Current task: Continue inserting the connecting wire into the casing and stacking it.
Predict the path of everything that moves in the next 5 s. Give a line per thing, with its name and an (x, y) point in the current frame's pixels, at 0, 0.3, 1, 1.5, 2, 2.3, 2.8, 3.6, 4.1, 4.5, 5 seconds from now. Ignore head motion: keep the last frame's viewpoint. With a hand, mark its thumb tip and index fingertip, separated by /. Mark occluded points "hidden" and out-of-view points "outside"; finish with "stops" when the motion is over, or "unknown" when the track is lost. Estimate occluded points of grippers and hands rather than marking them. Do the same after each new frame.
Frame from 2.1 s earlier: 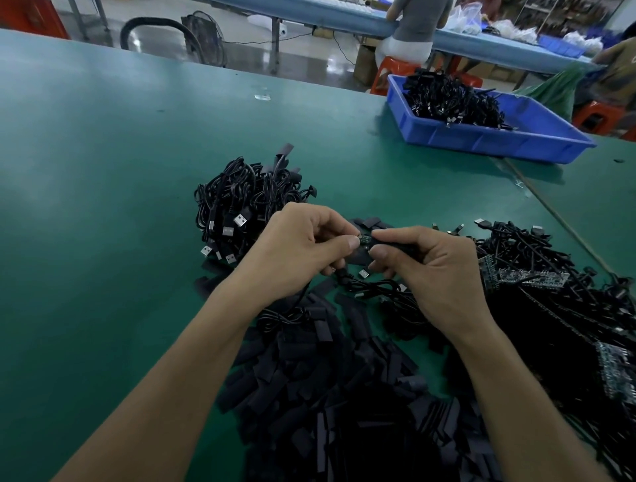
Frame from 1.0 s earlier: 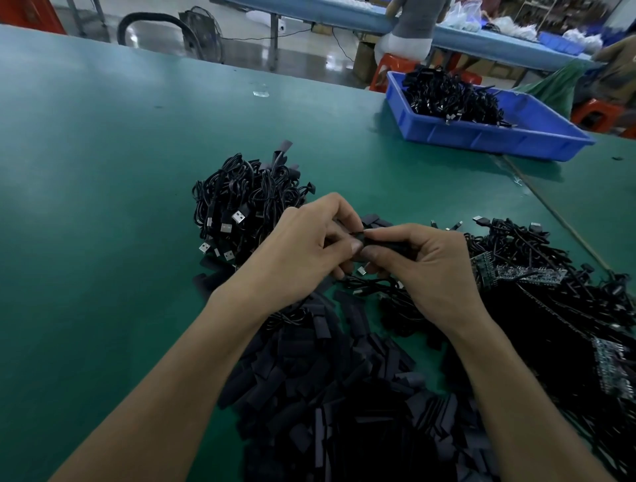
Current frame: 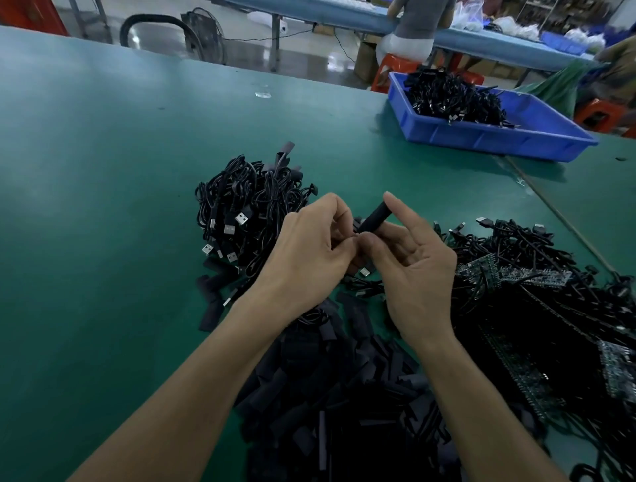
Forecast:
black USB cable with small circuit board: (356, 233) (356, 230) (354, 206) (253, 141) hidden hidden hidden hidden hidden hidden hidden
black sleeve casing: (375, 218) (377, 217) (401, 194) (222, 114) hidden hidden hidden hidden hidden hidden hidden
green circuit board strip with black cables: (481, 274) (481, 274) hidden hidden (437, 240) (403, 238) (402, 241) (436, 234) (468, 254) (496, 272) (496, 272)
black USB cable with small circuit board: hidden hidden hidden hidden hidden hidden hidden (372, 225) (292, 224) (333, 210) (349, 228)
black sleeve casing: hidden hidden hidden hidden hidden hidden hidden hidden hidden (344, 305) (373, 262)
left hand: (355, 237)/(347, 235) (355, 236)/(345, 236) (355, 221)/(344, 256) (266, 170)/(239, 128) (356, 182)/(357, 178) (397, 249)/(394, 239) (393, 254)/(383, 245) (354, 199)/(359, 206) (290, 144)/(315, 150) (327, 213)/(336, 190) (336, 229)/(347, 223)
right hand: (363, 235)/(388, 194) (365, 233)/(389, 189) (427, 214)/(443, 194) (470, 274)/(463, 243) (395, 241)/(423, 208) (402, 231)/(406, 211) (394, 245)/(401, 240) (435, 214)/(445, 206) (479, 274)/(457, 234) (336, 307)/(338, 295) (370, 266)/(364, 261)

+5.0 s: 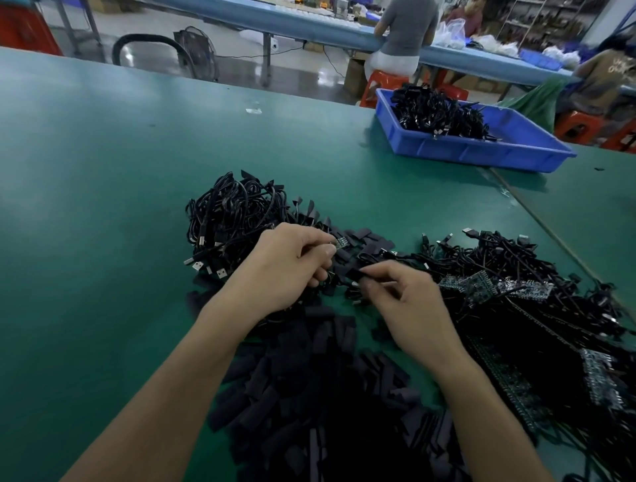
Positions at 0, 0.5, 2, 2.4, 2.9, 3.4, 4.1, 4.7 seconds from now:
black USB cable with small circuit board: (338, 244) (347, 245) (356, 258) (358, 271) (356, 263) (354, 267) (351, 269) (349, 259)
black sleeve casing: (362, 276) (380, 260) (389, 265) (388, 269) (381, 270) (389, 269) (385, 271) (374, 246)
left hand: (325, 244)/(336, 239) (333, 251)/(344, 232) (348, 258)/(361, 254) (347, 271)/(364, 267) (351, 267)/(349, 261) (350, 260)/(337, 280) (348, 266)/(335, 283) (355, 264)/(354, 274)
right hand: (360, 281)/(353, 276) (365, 265)/(370, 243) (374, 267)/(376, 247) (378, 277)/(373, 254) (370, 270)/(364, 257) (371, 266)/(369, 257) (365, 266)/(361, 258) (380, 244)/(393, 228)

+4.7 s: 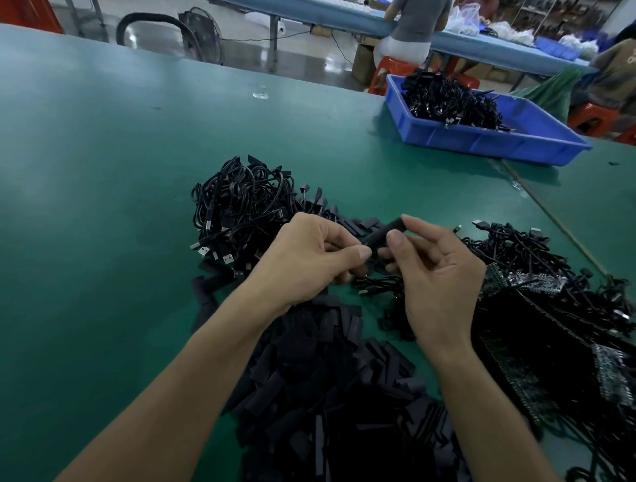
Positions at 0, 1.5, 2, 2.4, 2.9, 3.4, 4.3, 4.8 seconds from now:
green circuit board strip with black cables: (492, 279) (474, 275) (449, 252) (401, 249) (393, 248) (460, 253) hidden hidden
black USB cable with small circuit board: (358, 246) (294, 169) hidden hidden hidden hidden hidden hidden
black sleeve casing: (385, 234) (281, 146) hidden hidden hidden hidden hidden hidden
black USB cable with small circuit board: hidden hidden hidden hidden hidden (309, 177) (336, 220) (341, 225)
left hand: (364, 252)/(362, 262) (297, 168)/(282, 142) (327, 193)/(316, 177) (403, 261)/(388, 259) (387, 250)/(380, 254) (313, 154)/(319, 154) (319, 219)/(332, 218) (328, 227)/(333, 224)
right hand: (391, 232)/(405, 216) (469, 282)/(466, 252) (410, 251)/(431, 227) (405, 247)/(407, 246) (395, 245)/(388, 247) (460, 228)/(470, 229) (325, 300)/(333, 300) (381, 233)/(381, 216)

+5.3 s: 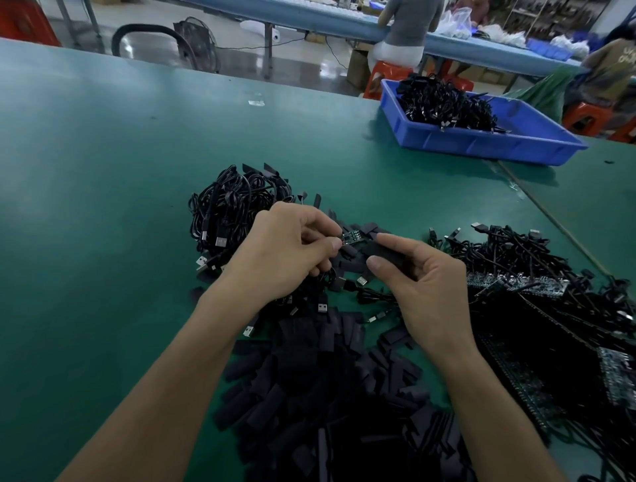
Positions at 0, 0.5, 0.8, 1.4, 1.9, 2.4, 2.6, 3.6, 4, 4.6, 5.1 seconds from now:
black USB cable with small circuit board: (349, 238) (351, 239) (348, 231) (345, 232) (348, 236) (357, 239) (359, 240) (354, 247) stops
black sleeve casing: hidden hidden hidden (353, 287) (387, 253) (396, 246) (398, 248) (386, 258) (395, 254) stops
left hand: (334, 240)/(338, 238) (337, 241)/(340, 238) (331, 234)/(337, 230) (332, 233)/(336, 230) (335, 237)/(339, 235) (343, 242)/(346, 241) (347, 243)/(350, 242) (351, 253)/(354, 241) (357, 246)/(341, 263) (348, 254)/(345, 266) (351, 251)/(341, 267)
right hand: (366, 261)/(374, 234) (373, 252)/(382, 233) (349, 309)/(346, 287) (346, 293)/(359, 287) (371, 262)/(377, 242) (383, 244)/(387, 233) (382, 241)/(387, 232) (372, 263)/(369, 244) (376, 255)/(374, 241) stops

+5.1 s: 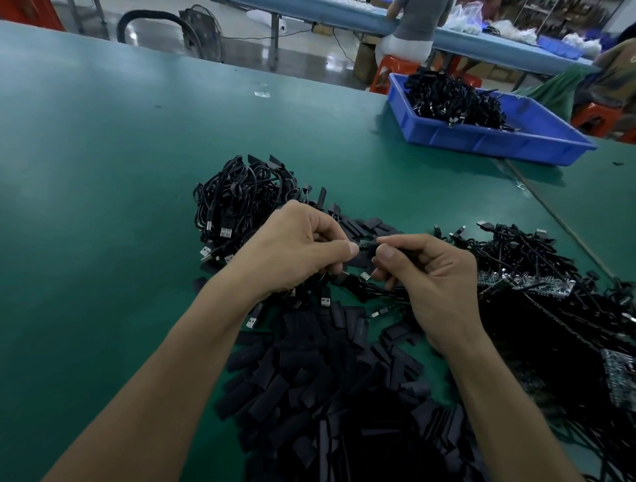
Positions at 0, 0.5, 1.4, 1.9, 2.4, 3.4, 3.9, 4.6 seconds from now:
green circuit board strip with black cables: hidden hidden hidden hidden hidden hidden (431, 248) (382, 238)
black USB cable with small circuit board: (362, 245) (364, 243) (359, 238) (364, 231) (370, 250) hidden hidden hidden
black sleeve casing: (399, 252) (401, 251) (381, 234) (387, 214) (412, 212) hidden hidden hidden
left hand: (357, 246)/(346, 262) (361, 245)/(349, 260) (361, 241)/(356, 258) (375, 233)/(373, 250) (383, 275)/(372, 255) (269, 187)/(270, 187) (372, 251)/(367, 231) (394, 262)/(372, 250)
right hand: (381, 250)/(378, 241) (384, 245)/(379, 235) (386, 231)/(402, 215) (386, 221)/(401, 195) (405, 212)/(424, 200) (471, 305)/(431, 276) (403, 253)/(412, 215) (393, 233)/(394, 227)

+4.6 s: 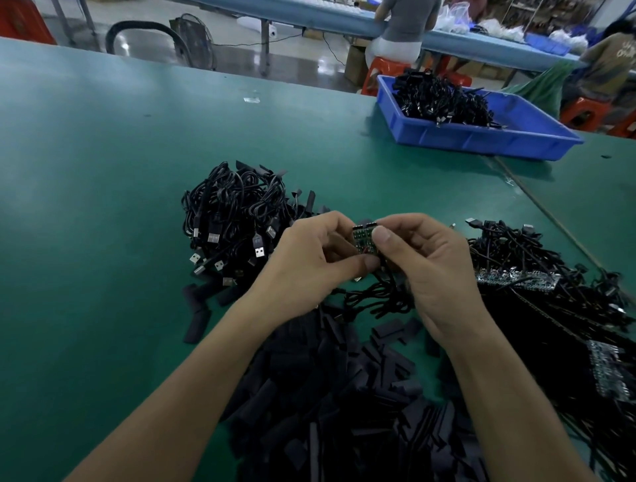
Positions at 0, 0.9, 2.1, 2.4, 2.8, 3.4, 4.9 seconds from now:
green circuit board strip with black cables: (367, 238) (440, 229) hidden hidden hidden hidden hidden
black USB cable with small circuit board: hidden (316, 214) (339, 224) (342, 227) (339, 226) (341, 232) (354, 244)
black sleeve casing: hidden hidden hidden hidden (328, 299) (391, 238) (379, 248)
left hand: (379, 262)/(358, 251) (297, 169)/(304, 180) (326, 224)/(340, 217) (328, 227)/(340, 218) (325, 227)/(335, 218) (333, 234)/(334, 233) (351, 254)/(352, 240)
right hand: (376, 233)/(377, 227) (439, 208)/(442, 207) (340, 313)/(346, 306) (328, 333)/(334, 318) (335, 296)/(329, 295) (376, 243)/(382, 225) (371, 255)/(365, 236)

